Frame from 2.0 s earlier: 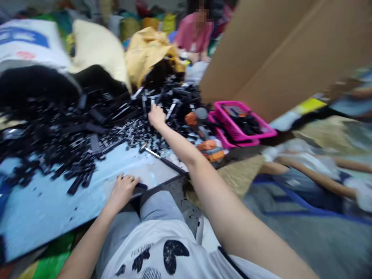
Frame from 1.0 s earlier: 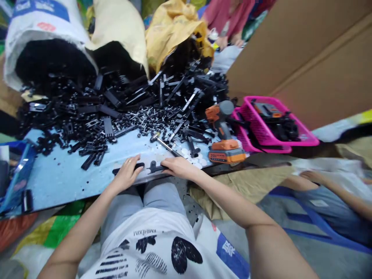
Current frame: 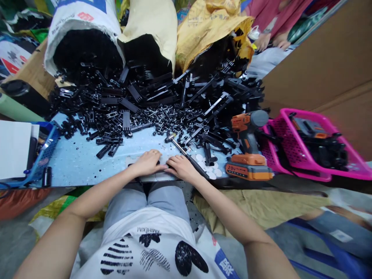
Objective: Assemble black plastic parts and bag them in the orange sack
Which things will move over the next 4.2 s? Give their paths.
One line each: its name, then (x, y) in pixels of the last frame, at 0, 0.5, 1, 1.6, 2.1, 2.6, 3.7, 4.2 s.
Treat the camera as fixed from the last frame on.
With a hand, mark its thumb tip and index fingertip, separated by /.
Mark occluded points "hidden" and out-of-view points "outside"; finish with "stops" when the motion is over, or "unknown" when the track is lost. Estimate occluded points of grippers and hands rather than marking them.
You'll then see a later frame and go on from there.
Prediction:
black plastic slotted plate: (149, 165) (144, 165) (144, 165) (142, 167) (142, 166) (135, 170) (135, 170) (141, 164)
left hand: (164, 162)/(161, 154) (141, 143)/(143, 144) (126, 165)/(130, 168) (125, 164)/(130, 166) (127, 164)/(132, 165) (126, 165)/(129, 164) (135, 174)/(132, 177) (133, 167)/(131, 170)
right hand: (165, 170)/(168, 165) (183, 132)/(184, 130) (164, 154)/(163, 152) (159, 164)/(157, 167) (156, 165)/(155, 164) (133, 172)/(134, 169) (139, 169)/(127, 163) (154, 174)/(149, 162)

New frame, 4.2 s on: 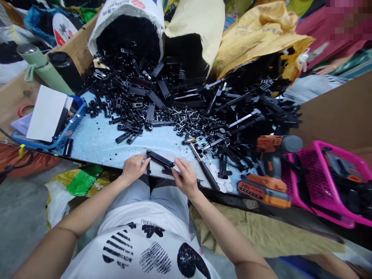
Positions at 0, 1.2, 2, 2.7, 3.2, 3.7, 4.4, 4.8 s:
black plastic slotted plate: (160, 159) (167, 164) (161, 226) (166, 141) (158, 132) stops
long black plastic arm: (174, 174) (179, 168) (181, 226) hidden hidden hidden hidden hidden
black plastic slotted plate: hidden hidden (150, 112) (150, 112) (154, 109) (170, 162) (173, 155) (174, 156)
short black plastic arm: hidden hidden hidden hidden (130, 104) (150, 129) (160, 144) (160, 157)
left hand: (150, 160)/(146, 161) (165, 173)/(170, 161) (150, 220)/(153, 212) (170, 149)/(171, 136) (134, 109)/(136, 106) (152, 133)/(154, 125) (159, 146)/(163, 138) (165, 157)/(169, 151)
right hand: (171, 171)/(171, 159) (177, 172)/(180, 162) (199, 238)/(177, 215) (164, 112)/(156, 107) (159, 114)/(158, 114) (180, 163)/(173, 156) (175, 141)/(170, 138) (169, 158)/(167, 145)

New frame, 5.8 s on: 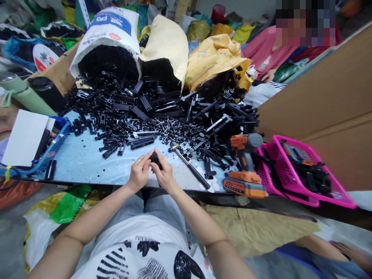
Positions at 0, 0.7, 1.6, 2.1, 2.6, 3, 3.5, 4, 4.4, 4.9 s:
black plastic slotted plate: (155, 160) (154, 168) (156, 168) (151, 170) stops
short black plastic arm: hidden hidden hidden (132, 170) (132, 168) (131, 169) (130, 170) (147, 177) (147, 177) (144, 178)
long black plastic arm: hidden hidden outside (165, 183) (165, 176) (166, 176) (165, 171) (180, 178) stops
left hand: (147, 161)/(151, 152) (149, 172)/(152, 164) (151, 171)/(154, 164) (150, 169)/(153, 164) (161, 183)/(158, 166) (159, 180)/(156, 166) (158, 176)/(156, 166) (167, 140)/(169, 141) (147, 147)/(145, 152) (140, 161)/(138, 165)
right hand: (151, 163)/(152, 148) (151, 129)/(151, 127) (305, 186)/(310, 178) (166, 183)/(168, 179) (164, 180)/(168, 177) (164, 178)/(168, 176) (165, 173)/(168, 171) (181, 156)/(180, 152) (185, 139)/(183, 138) (168, 166)/(167, 166)

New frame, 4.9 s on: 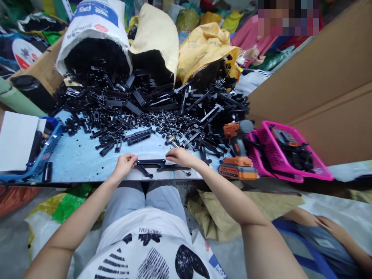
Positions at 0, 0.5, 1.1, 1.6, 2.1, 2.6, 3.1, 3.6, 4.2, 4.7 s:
black plastic slotted plate: (151, 163) (154, 162) (153, 161) (149, 164) (141, 166) (143, 164) (161, 167) (160, 163) (147, 162) (147, 164)
short black plastic arm: (145, 171) (149, 171) (147, 170) (145, 171) (143, 169) (141, 167) (139, 165) hidden hidden hidden
long black plastic arm: (173, 168) (173, 168) (173, 168) (173, 168) (173, 168) (173, 168) (174, 169) (174, 168) (161, 164) (156, 165)
left hand: (139, 155)/(137, 159) (145, 156)/(141, 159) (140, 155)/(138, 158) (141, 157)/(139, 161) (145, 170)/(140, 173) (144, 170)/(141, 172) (163, 170)/(163, 161) (157, 171)/(158, 160) (147, 154)/(138, 158) (146, 155)/(138, 160)
right hand: (167, 158)/(166, 158) (167, 164)/(169, 159) (189, 175)/(187, 176) (153, 155)/(150, 149) (143, 168)/(136, 161) (147, 169)/(142, 163) (168, 174)/(164, 162) (170, 173)/(176, 163) (155, 166)/(165, 160) (154, 171)/(157, 159)

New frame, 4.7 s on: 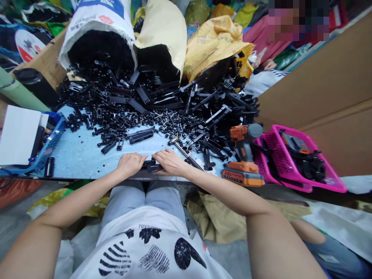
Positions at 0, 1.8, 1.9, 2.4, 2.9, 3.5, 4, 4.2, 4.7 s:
black plastic slotted plate: (148, 164) (162, 213) (157, 198) (149, 139) (145, 139) stops
black plastic slotted plate: hidden hidden hidden (156, 108) (160, 121) (173, 161) (175, 170) (169, 169) (161, 164)
short black plastic arm: hidden hidden hidden hidden (88, 119) (132, 146) (138, 152) (141, 155) (147, 161)
left hand: (147, 156)/(139, 160) (158, 213)/(165, 198) (154, 196)/(159, 178) (154, 147)/(154, 136) (102, 117)/(98, 117) (134, 149)/(135, 143) (153, 171)/(155, 158) (151, 170)/(152, 157) (151, 161)/(154, 152)

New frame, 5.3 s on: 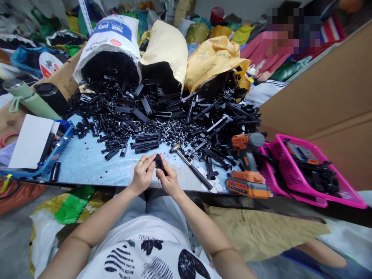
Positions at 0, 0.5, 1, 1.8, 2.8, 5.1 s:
black plastic slotted plate: (159, 164) (155, 174) (150, 170) (149, 172) (157, 171) hidden
short black plastic arm: (152, 163) (139, 166) (130, 169) (128, 171) (150, 178) hidden
long black plastic arm: hidden (199, 147) (164, 179) (158, 177) (180, 179) (180, 179)
left hand: (153, 163)/(157, 153) (149, 173)/(153, 162) (151, 173)/(154, 167) (155, 179)/(153, 170) (154, 152)/(152, 153) unknown
right hand: (156, 169)/(158, 153) (187, 158)/(188, 146) (173, 181)/(174, 176) (162, 178)/(164, 174) (186, 143)/(187, 142) unknown

